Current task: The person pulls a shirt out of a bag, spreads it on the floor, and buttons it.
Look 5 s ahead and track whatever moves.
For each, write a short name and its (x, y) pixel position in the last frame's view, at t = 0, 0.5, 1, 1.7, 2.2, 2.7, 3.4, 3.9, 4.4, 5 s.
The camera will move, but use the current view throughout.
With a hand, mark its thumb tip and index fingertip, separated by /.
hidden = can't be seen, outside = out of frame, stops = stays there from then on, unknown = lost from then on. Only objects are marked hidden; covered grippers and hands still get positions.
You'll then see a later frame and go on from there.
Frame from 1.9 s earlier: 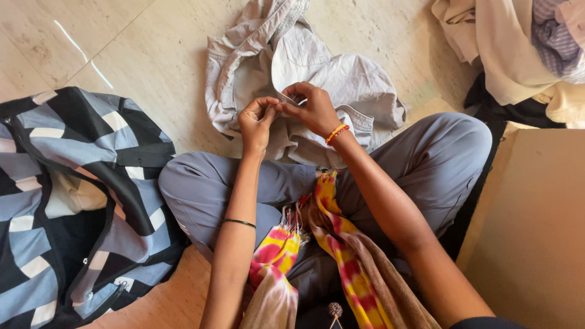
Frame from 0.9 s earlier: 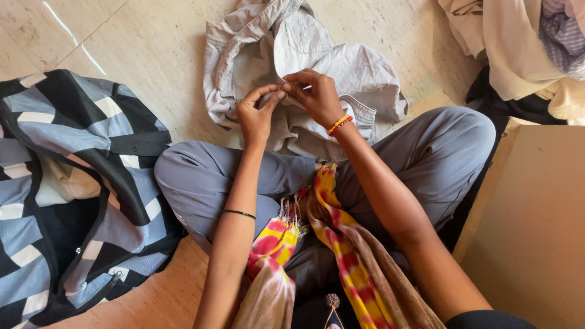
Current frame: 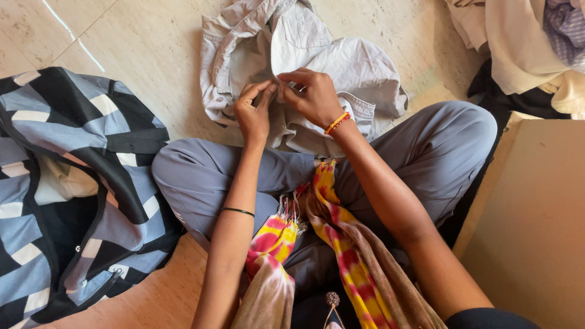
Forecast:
left hand: (274, 86)/(271, 80) (272, 91)/(272, 84) (273, 91)/(277, 84) (272, 88)/(279, 89) (274, 89)/(278, 86) (275, 87)/(276, 84) (273, 87)/(275, 85) (274, 86)/(276, 88) stops
right hand: (285, 87)/(280, 78) (284, 101)/(271, 88) (284, 87)/(281, 77) (279, 96)/(277, 87) (278, 95)/(283, 89) (280, 93)/(285, 91) (278, 90)/(286, 89) (281, 88)/(287, 90) (285, 87)/(289, 88) (280, 86)/(280, 81)

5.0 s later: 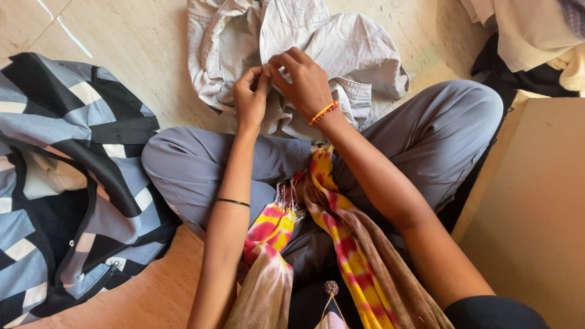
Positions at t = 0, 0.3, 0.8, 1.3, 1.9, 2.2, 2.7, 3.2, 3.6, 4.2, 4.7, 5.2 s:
left hand: (268, 69)/(272, 70) (265, 70)/(271, 66) (266, 67)/(272, 68) (268, 68)/(272, 71) (276, 86)/(271, 74) (250, 93)/(241, 87) (276, 108)/(273, 101) (254, 73)/(254, 70) (256, 70)/(258, 68) (264, 70)/(265, 68) (260, 69)/(262, 70) (255, 68)/(259, 68)
right hand: (272, 69)/(272, 63) (270, 72)/(270, 64) (273, 72)/(271, 66) (274, 71)/(270, 64) (285, 62)/(279, 58) (288, 59)/(282, 55) (272, 63)/(281, 34) (285, 66)/(267, 50) (278, 59)/(278, 52) (268, 62)/(264, 55) (274, 62)/(267, 54) (272, 66)/(266, 57)

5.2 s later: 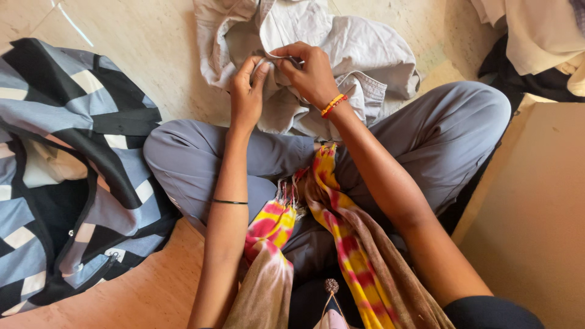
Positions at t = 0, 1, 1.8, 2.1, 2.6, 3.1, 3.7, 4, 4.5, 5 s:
light grey button-up shirt: (302, 48) (305, 48) (311, 45) (305, 48) (307, 53) (312, 49) stops
left hand: (266, 63)/(270, 64) (273, 69)/(274, 66) (277, 66)/(269, 64) (270, 70)/(271, 76) (274, 76)/(274, 80) (273, 77)/(273, 80) (274, 79)/(270, 83) (275, 80)/(272, 85) (270, 72)/(274, 81) (277, 74)/(278, 76)
right hand: (283, 62)/(277, 53) (279, 70)/(280, 63) (282, 71)/(287, 66) (276, 75)/(281, 68) (277, 82)/(281, 75) (283, 82)/(283, 74) (282, 78)/(282, 73) (282, 78)/(284, 73) (278, 78)/(281, 70) (285, 77)/(284, 69)

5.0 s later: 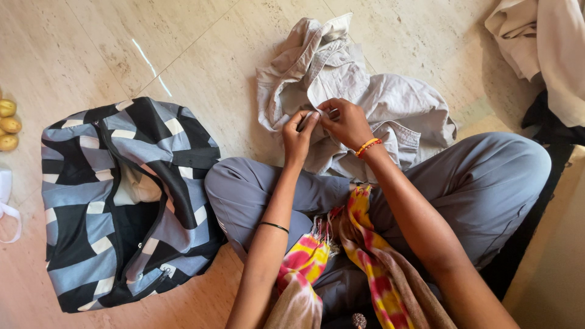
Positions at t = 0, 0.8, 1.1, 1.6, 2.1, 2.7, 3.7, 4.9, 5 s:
left hand: (315, 114)/(316, 115) (314, 114)/(316, 112) (310, 113)/(315, 113) (309, 111)/(313, 113) (308, 110)/(312, 114) (312, 114)/(315, 112) (316, 113)/(316, 121) (309, 129)/(304, 124) (308, 125)/(307, 121)
right hand: (321, 117)/(322, 109) (322, 115)/(319, 107) (322, 119)/(318, 108) (326, 108)/(319, 102) (324, 109)/(320, 104) (317, 115)/(320, 112) (328, 112)/(327, 114) (324, 111)/(321, 100) (312, 126)/(307, 114)

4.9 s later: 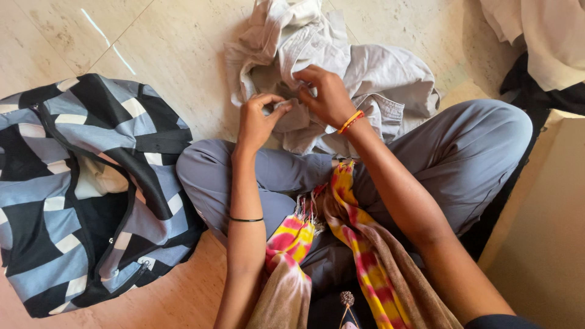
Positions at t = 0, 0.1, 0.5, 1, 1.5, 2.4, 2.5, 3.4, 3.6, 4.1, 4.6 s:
left hand: (287, 107)/(281, 103) (285, 103)/(284, 98) (278, 100)/(273, 87) (286, 110)/(283, 107) (282, 96)/(279, 94) (282, 92)/(278, 87) (282, 91)/(276, 86) (283, 89)/(274, 87) (287, 91)/(278, 83) (284, 89)/(270, 78) (281, 90)/(279, 69)
right hand: (302, 87)/(298, 74) (290, 104)/(284, 91) (297, 103)/(285, 90) (284, 113)/(280, 101) (289, 88)/(286, 79) (291, 88)/(287, 81) (292, 89)/(288, 82) (289, 98)/(289, 87) stops

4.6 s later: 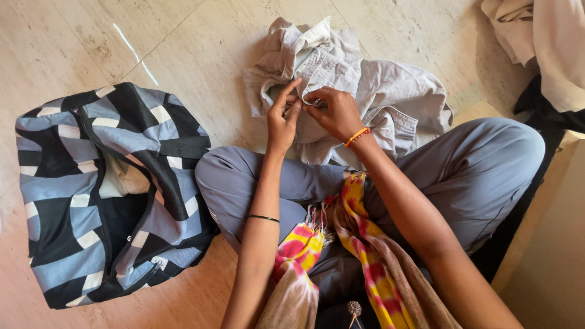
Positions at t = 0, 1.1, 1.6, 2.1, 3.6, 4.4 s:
left hand: (300, 102)/(300, 82) (301, 98)/(305, 94) (309, 101)/(314, 88) (309, 103)/(310, 90) (288, 105)/(285, 91) (305, 135)/(292, 113)
right hand: (307, 108)/(308, 99) (311, 101)/(308, 99) (323, 97)/(317, 94) (320, 96)/(316, 94) (338, 110)/(330, 94) (321, 100)/(336, 85)

